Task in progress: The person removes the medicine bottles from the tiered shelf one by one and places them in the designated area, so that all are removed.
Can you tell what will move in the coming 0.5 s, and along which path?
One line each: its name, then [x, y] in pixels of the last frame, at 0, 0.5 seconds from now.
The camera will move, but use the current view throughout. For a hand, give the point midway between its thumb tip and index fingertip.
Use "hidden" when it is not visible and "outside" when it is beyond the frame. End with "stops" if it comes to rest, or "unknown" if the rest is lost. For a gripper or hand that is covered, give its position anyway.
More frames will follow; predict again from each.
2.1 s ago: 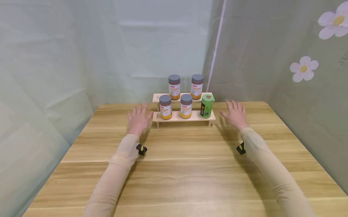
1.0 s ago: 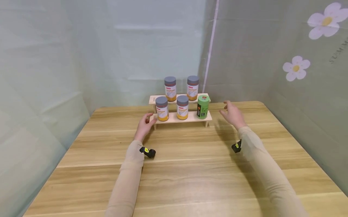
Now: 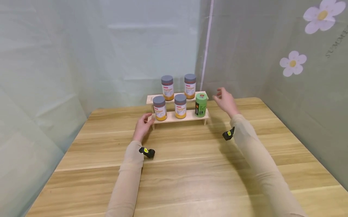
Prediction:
right hand: [210, 93] [203, 88]

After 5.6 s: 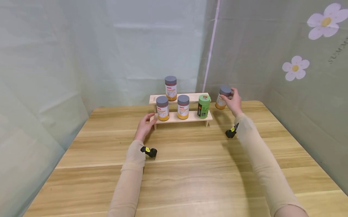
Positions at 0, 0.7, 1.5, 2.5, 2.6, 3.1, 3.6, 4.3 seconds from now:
gray-capped white and orange medicine bottle: [223, 98] [223, 104] [222, 106] stops
right hand: [221, 91] [220, 98] [219, 101] [225, 93] [225, 91] [216, 85] [205, 84] [193, 79]

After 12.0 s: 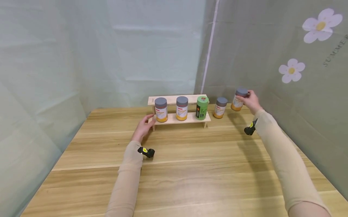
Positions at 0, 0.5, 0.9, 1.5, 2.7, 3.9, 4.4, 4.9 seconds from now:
gray-capped white and orange medicine bottle: [239, 99] [237, 106] [236, 108] stops
right hand: [236, 93] [234, 100] [232, 102] [234, 103] [235, 97] [218, 94] [204, 99] [199, 99]

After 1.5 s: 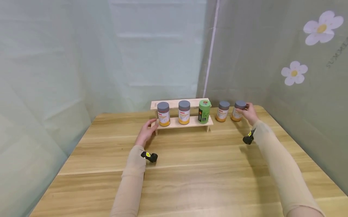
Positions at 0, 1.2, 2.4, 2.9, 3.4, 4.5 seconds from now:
right hand: [236, 106] [237, 100] [220, 97] [206, 102] [201, 102] [201, 100]

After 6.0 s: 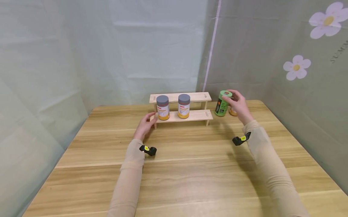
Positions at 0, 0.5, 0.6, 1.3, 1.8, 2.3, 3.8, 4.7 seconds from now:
green medicine bottle: [223, 104] [231, 105] [231, 105] [239, 110] [247, 112] [251, 111] [250, 106] [250, 105]
right hand: [219, 93] [226, 95] [227, 96] [237, 99] [245, 101] [251, 101] [246, 97] [245, 97]

